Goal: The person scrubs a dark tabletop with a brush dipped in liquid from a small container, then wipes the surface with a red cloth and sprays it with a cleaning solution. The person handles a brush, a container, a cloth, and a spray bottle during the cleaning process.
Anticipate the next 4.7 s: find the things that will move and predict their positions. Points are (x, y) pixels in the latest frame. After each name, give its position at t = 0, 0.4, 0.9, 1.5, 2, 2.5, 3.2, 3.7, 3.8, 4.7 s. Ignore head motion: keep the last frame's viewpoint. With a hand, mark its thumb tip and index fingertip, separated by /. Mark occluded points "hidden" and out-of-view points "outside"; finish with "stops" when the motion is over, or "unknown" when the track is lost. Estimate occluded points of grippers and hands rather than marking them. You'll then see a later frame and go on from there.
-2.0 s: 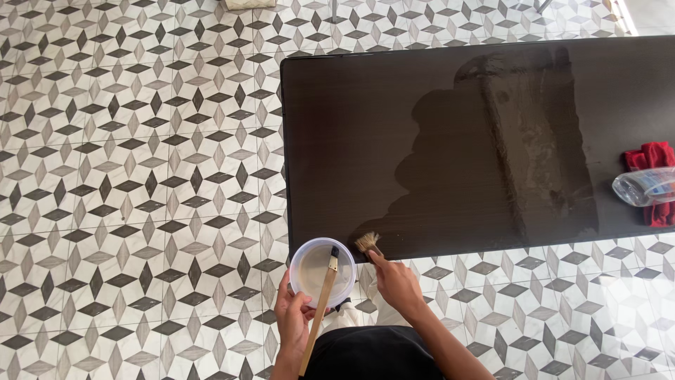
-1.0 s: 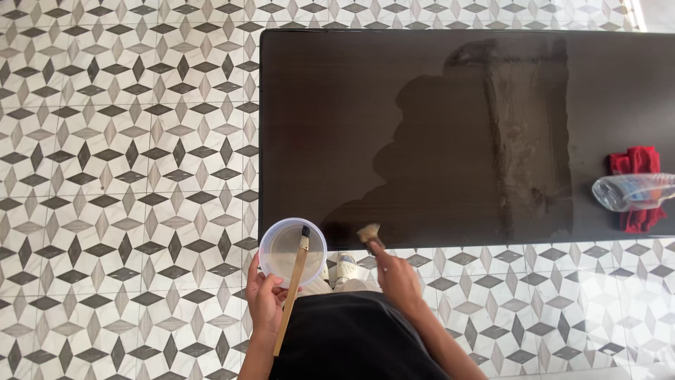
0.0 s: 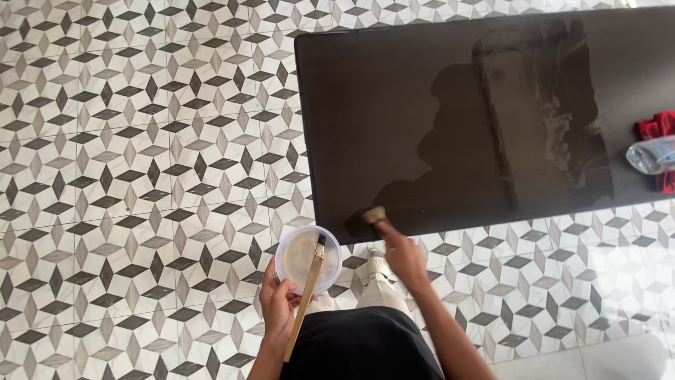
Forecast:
round translucent plastic container: (309, 260) (301, 250) (299, 244) (299, 242) (295, 241) (298, 238) (306, 237) (305, 235) (306, 236) (332, 225)
short brush with pale bristles: (378, 221) (353, 214) (342, 211) (372, 200) (374, 196) (376, 192) (360, 222) (363, 219) (363, 202) (334, 214)
long wooden brush with black bristles: (305, 297) (295, 286) (294, 279) (294, 276) (289, 276) (294, 273) (301, 272) (301, 270) (301, 272) (330, 266)
left hand: (292, 287)/(280, 258) (282, 272)/(271, 245) (281, 267)/(270, 239) (280, 264)/(271, 237) (277, 263)/(266, 237) (280, 259)/(268, 234) (288, 259)/(277, 232) (289, 257)/(277, 230) (289, 259)/(279, 231) (318, 249)/(308, 218)
right hand: (385, 239)/(380, 223) (361, 234)/(356, 217) (350, 229)/(344, 215) (375, 215)/(372, 201) (377, 208)/(372, 198) (378, 205)/(374, 193) (367, 239)/(361, 226) (370, 232)/(363, 221) (374, 216)/(368, 205) (343, 229)/(334, 213)

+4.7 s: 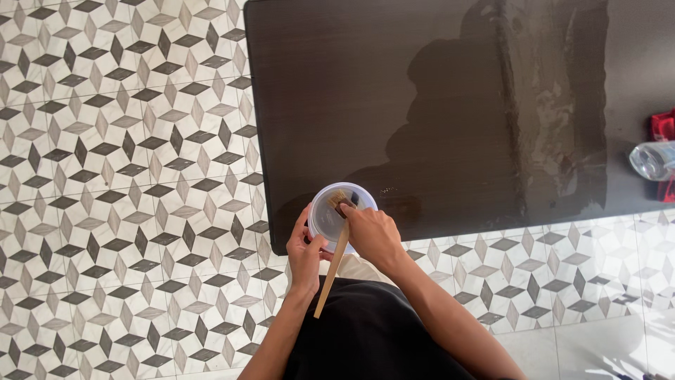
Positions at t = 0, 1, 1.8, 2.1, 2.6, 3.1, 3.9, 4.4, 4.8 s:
round translucent plastic container: (340, 214) (300, 222) (307, 223) (310, 225) (313, 222) (307, 217) (316, 213) stops
short brush with pale bristles: (342, 204) (358, 203) (373, 217) (371, 173) (357, 174) (347, 185) (387, 190) (403, 159) (360, 189)
long wooden brush with black bristles: (336, 259) (298, 260) (303, 260) (305, 262) (307, 257) (301, 252) (317, 250) (325, 251) (324, 253)
left hand: (324, 242)/(313, 205) (281, 247)/(269, 217) (288, 247)/(276, 216) (290, 249)/(279, 217) (291, 244)/(283, 212) (287, 238)/(277, 205) (301, 238)/(283, 211) (310, 241)/(291, 212) (306, 241)/(286, 215)
right hand: (351, 222)/(341, 203) (364, 219)/(359, 206) (378, 235)/(374, 220) (377, 192)/(373, 179) (363, 192)/(359, 178) (356, 205)/(351, 191) (393, 206)/(386, 195) (409, 176)/(404, 165) (375, 207)/(364, 194)

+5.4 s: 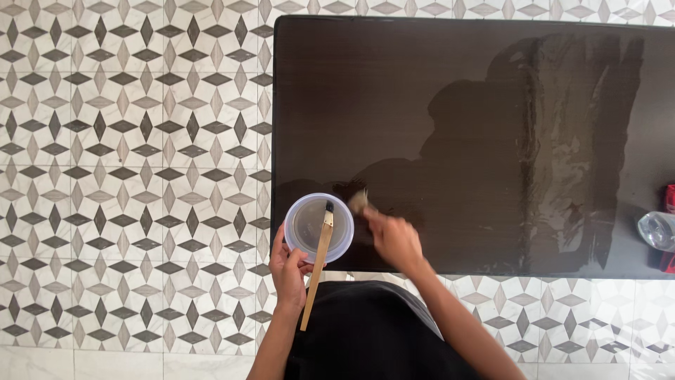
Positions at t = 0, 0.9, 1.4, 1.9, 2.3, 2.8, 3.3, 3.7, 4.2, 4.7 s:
round translucent plastic container: (319, 228) (335, 231) (339, 236) (340, 253) (353, 284) (353, 297) (364, 294) (368, 292) (364, 285) (362, 286)
short brush with pale bristles: (363, 206) (430, 237) (436, 223) (428, 242) (430, 273) (438, 286) (471, 289) (438, 279) (442, 258) (452, 245)
long wooden brush with black bristles: (317, 266) (323, 266) (323, 271) (334, 292) (352, 324) (352, 338) (357, 334) (360, 332) (357, 324) (356, 325)
left hand: (302, 253)/(287, 220) (313, 250)/(308, 214) (314, 254)/(310, 219) (321, 277)/(310, 243) (339, 315)/(323, 276) (339, 327)/(324, 288) (345, 323)/(334, 281) (348, 318)/(337, 277) (345, 313)/(333, 272) (342, 313)/(332, 272)
right hand: (375, 225)/(366, 212) (429, 254)/(428, 240) (436, 242)/(437, 228) (433, 262)/(431, 246) (439, 295)/(433, 275) (447, 309)/(440, 287) (476, 314)/(472, 295) (444, 304)/(441, 285) (446, 281)/(443, 263) (456, 267)/(453, 251)

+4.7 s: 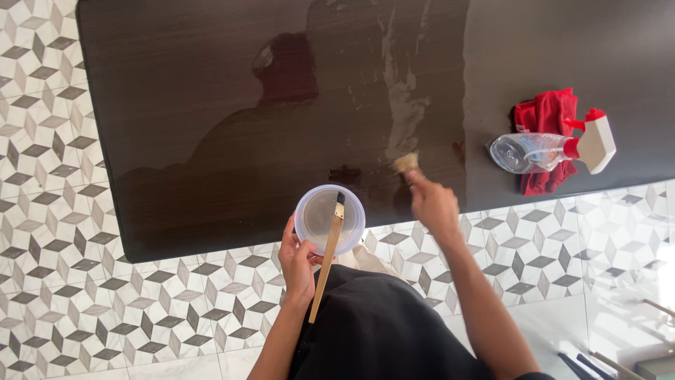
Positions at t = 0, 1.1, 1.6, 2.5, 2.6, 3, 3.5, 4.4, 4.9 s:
round translucent plastic container: (329, 220) (339, 217) (345, 204) (350, 191) (354, 189) (363, 178) (361, 177) (356, 178) (376, 158)
short brush with pale bristles: (409, 169) (427, 169) (419, 160) (409, 170) (402, 146) (417, 147) (402, 149) (446, 114) (378, 143)
long wooden brush with black bristles: (328, 258) (331, 254) (344, 243) (352, 230) (355, 229) (365, 217) (364, 217) (362, 217) (380, 202)
left hand: (313, 247)/(298, 212) (318, 238)/(308, 204) (329, 231)/(312, 198) (337, 217)/(318, 188) (340, 214)/(321, 184) (351, 205)/(330, 173) (349, 204)/(327, 174) (344, 205)/(322, 178) (365, 188)/(343, 153)
right hand: (415, 189)/(411, 175) (430, 188)/(428, 175) (424, 183)/(419, 169) (420, 187)/(410, 173) (419, 163)/(409, 149) (428, 163)/(417, 150) (413, 165)/(403, 152) (453, 129)/(447, 117) (391, 158)/(380, 144)

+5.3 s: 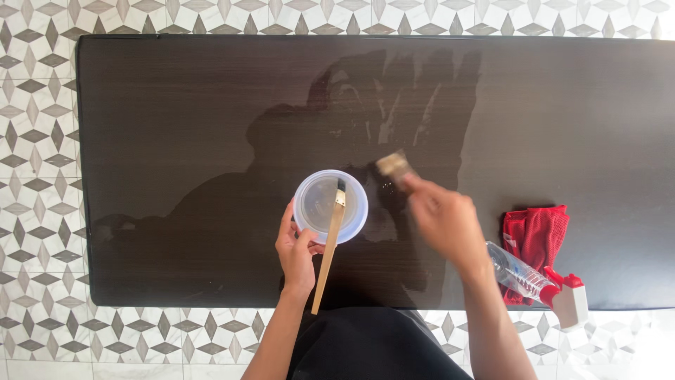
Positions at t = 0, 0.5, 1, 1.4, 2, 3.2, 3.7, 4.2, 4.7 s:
round translucent plastic container: (330, 207) (328, 212) (330, 210) (325, 206) (324, 204) (307, 203) (306, 203) (313, 199) (320, 201)
short brush with pale bristles: (398, 171) (424, 145) (435, 124) (409, 109) (439, 103) (357, 153) (343, 152) (369, 148) (381, 138)
long wooden brush with black bristles: (329, 247) (326, 253) (326, 251) (323, 247) (321, 244) (301, 243) (299, 242) (308, 238) (314, 240)
left hand: (313, 232)/(297, 198) (309, 239)/(294, 203) (311, 238)/(297, 201) (307, 233)/(293, 198) (305, 230)/(292, 195) (286, 230)/(276, 193) (285, 226)/(275, 192) (292, 222)/(283, 190) (298, 224)/(290, 191)
right hand: (418, 197)/(410, 176) (425, 162)/(419, 150) (433, 142)/(427, 129) (410, 131)/(406, 119) (439, 120)/(434, 107) (370, 171)/(364, 157) (354, 171)/(348, 158) (379, 165)/(373, 151) (392, 156)/(385, 143)

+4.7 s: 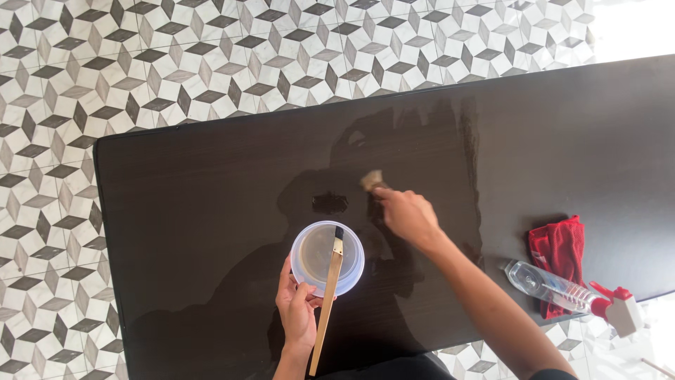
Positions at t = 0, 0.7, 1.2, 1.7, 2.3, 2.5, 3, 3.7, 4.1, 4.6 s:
round translucent plastic container: (327, 259) (319, 257) (317, 259) (315, 270) (314, 316) (302, 354) outside outside (255, 377) (220, 342)
short brush with pale bristles: (376, 186) (399, 126) (398, 117) (417, 137) (447, 258) (449, 309) (350, 326) (332, 305) (361, 284) (328, 293)
long wooden brush with black bristles: (328, 300) (321, 299) (322, 300) (322, 311) (312, 362) outside outside outside outside outside
left hand: (309, 287)/(296, 253) (303, 286)/(287, 252) (303, 290)/(285, 255) (303, 301)/(282, 268) (295, 348)/(281, 308) outside/(268, 342) outside/(246, 379) outside outside outside/(183, 347)
right hand: (390, 202)/(380, 190) (404, 142)/(399, 133) (405, 131)/(400, 120) (422, 149)/(418, 140) (451, 277)/(449, 262) (452, 330)/(451, 313) (355, 347)/(348, 329) (347, 324)/(337, 310) (373, 306)/(364, 288) (336, 318)/(328, 298)

